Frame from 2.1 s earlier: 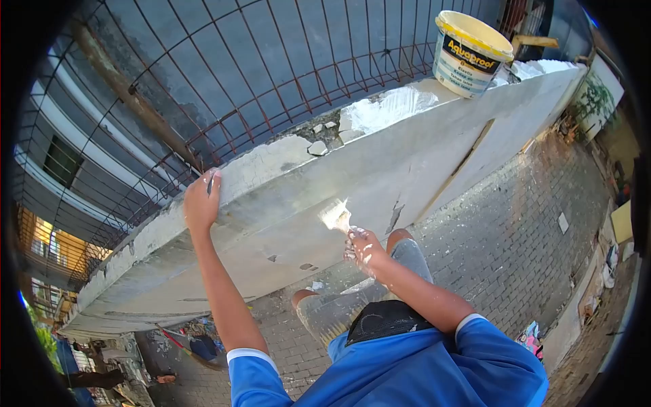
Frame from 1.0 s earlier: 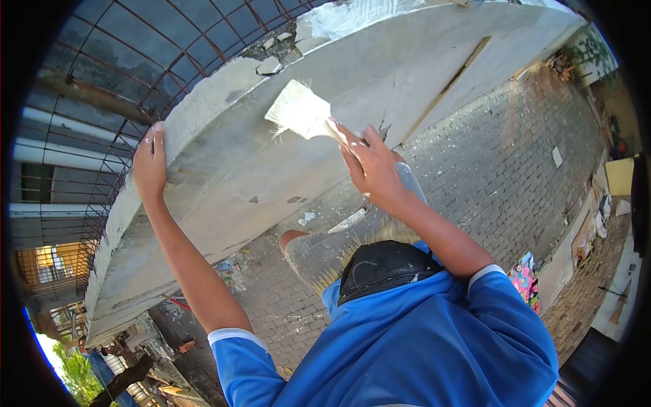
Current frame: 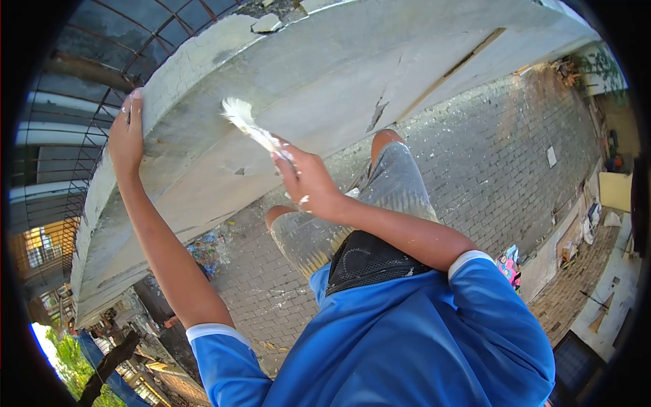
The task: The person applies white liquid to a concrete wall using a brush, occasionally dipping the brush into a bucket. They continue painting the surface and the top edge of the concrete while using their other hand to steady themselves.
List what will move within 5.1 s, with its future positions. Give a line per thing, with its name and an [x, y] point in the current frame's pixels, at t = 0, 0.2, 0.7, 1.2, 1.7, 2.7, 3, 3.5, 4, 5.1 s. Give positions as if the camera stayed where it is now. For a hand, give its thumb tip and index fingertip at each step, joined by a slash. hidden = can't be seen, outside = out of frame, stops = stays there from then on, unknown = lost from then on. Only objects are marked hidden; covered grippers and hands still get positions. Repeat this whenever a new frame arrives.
wide paintbrush with white-coated bristles: [256, 133] [350, 83] [264, 110] [340, 82] [364, 80] [316, 94] [319, 131] [307, 93] [313, 84] [293, 119]
right hand: [277, 158]/[273, 149] [365, 114]/[359, 115] [281, 141]/[279, 123] [353, 109]/[347, 104] [378, 102]/[375, 97] [334, 115]/[330, 127] [328, 139]/[326, 154] [322, 105]/[318, 132] [329, 99]/[327, 123] [307, 133]/[307, 143]

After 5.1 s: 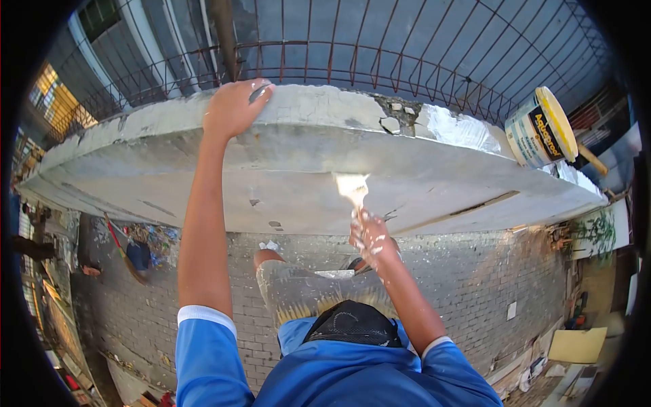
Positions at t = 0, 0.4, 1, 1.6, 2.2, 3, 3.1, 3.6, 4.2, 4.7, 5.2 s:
wide paintbrush with white-coated bristles: [356, 195] [365, 164] [350, 179] [359, 235] [373, 232] [372, 234] [371, 234] [362, 235] [383, 228] [598, 170] [563, 130]
right hand: [359, 211]/[355, 218] [374, 186]/[360, 196] [349, 202]/[343, 211] [362, 254]/[359, 258] [367, 250]/[367, 252] [367, 247]/[362, 246] [365, 246]/[361, 244] [365, 245]/[356, 244] [382, 245]/[380, 246] [596, 196]/[597, 194] [564, 134]/[565, 129]

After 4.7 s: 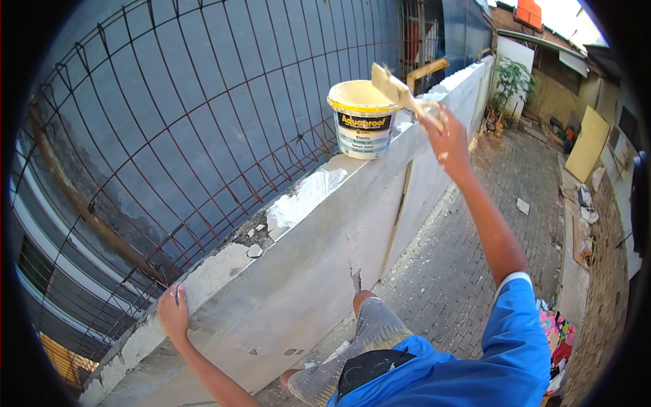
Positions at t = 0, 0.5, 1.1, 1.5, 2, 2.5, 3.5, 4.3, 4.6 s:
wide paintbrush with white-coated bristles: [403, 97] [372, 97] [361, 102] [366, 103] [366, 102] [367, 100] [374, 81] [350, 90] [256, 202]
left hand: [179, 289]/[175, 287] [179, 291]/[175, 290] [179, 289]/[175, 286] [179, 289]/[174, 285] [178, 287]/[174, 285] [178, 288]/[175, 285] [178, 290]/[174, 287] [165, 290]/[165, 287] [154, 295]/[154, 291]
right hand: [420, 116]/[425, 108] [375, 98]/[373, 93] [367, 101]/[362, 99] [370, 108]/[367, 102] [361, 110]/[363, 113] [362, 105]/[366, 108] [391, 70]/[393, 77] [370, 85]/[371, 92] [277, 189]/[282, 199]

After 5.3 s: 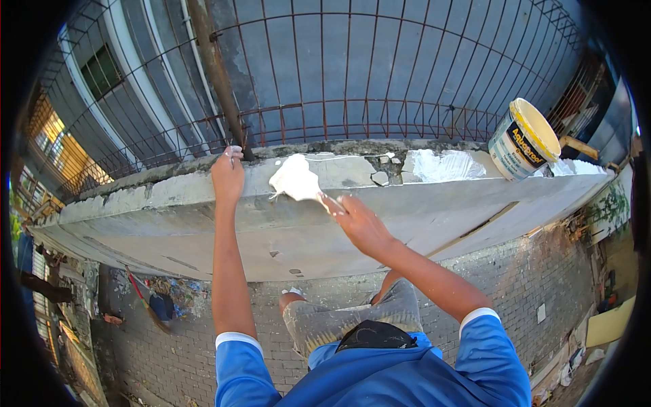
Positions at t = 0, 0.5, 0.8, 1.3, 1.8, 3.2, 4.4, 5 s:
wide paintbrush with white-coated bristles: [312, 190] [327, 216] [345, 234] [359, 193] [342, 249] [331, 223] [342, 232] [344, 246]
left hand: [235, 159]/[239, 152] [241, 159]/[243, 155] [243, 158]/[245, 156] [249, 160]/[250, 158] [249, 161]/[251, 159] [249, 162]/[249, 160] [249, 161]/[248, 159] [249, 160]/[244, 157]
right hand: [339, 215]/[324, 194] [354, 249]/[339, 228] [369, 261]/[359, 243] [372, 223]/[376, 207] [346, 268]/[343, 272] [335, 246]/[330, 259] [347, 249]/[343, 258] [348, 257]/[346, 270]

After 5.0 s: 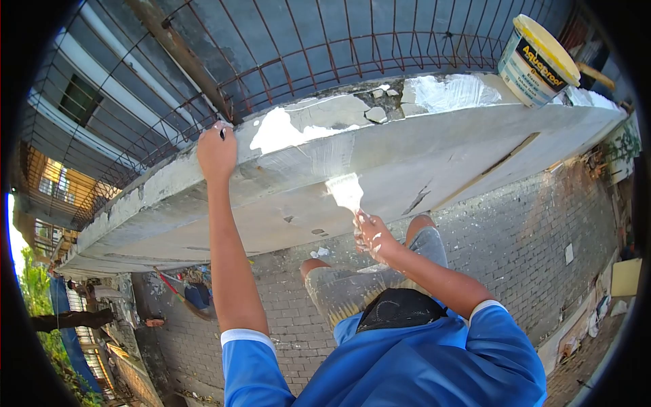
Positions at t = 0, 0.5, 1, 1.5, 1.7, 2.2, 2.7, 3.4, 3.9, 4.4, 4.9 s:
wide paintbrush with white-coated bristles: [352, 200] [345, 197] [347, 203] [350, 178] [349, 196] [346, 171] [358, 202] [329, 134] [363, 193] [339, 186] [350, 182]
right hand: [359, 211]/[359, 227] [354, 213]/[355, 227] [363, 214]/[369, 221] [352, 195]/[352, 200] [354, 212]/[354, 218] [348, 183]/[346, 189] [368, 216]/[369, 222] [351, 148]/[346, 130] [379, 213]/[377, 214] [336, 205]/[332, 212] [350, 193]/[347, 206]

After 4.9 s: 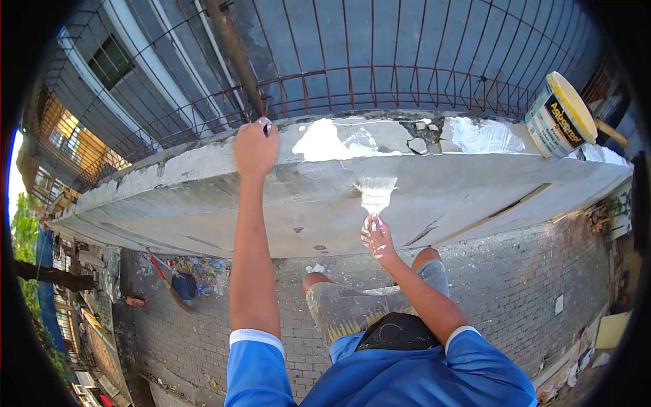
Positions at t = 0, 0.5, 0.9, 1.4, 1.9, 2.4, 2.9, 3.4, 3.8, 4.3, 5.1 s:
wide paintbrush with white-coated bristles: [374, 205] [386, 203] [387, 203] [403, 194] [394, 184] [386, 195] [373, 211] [380, 191] [398, 175] [382, 186] [409, 177]
right hand: [373, 214]/[367, 226] [384, 213]/[381, 224] [387, 214]/[382, 226] [404, 206]/[399, 222] [395, 199]/[392, 213] [388, 206]/[384, 223] [376, 220]/[378, 232] [396, 209]/[395, 200] [405, 206]/[408, 190] [400, 220]/[401, 202] [432, 199]/[429, 178]

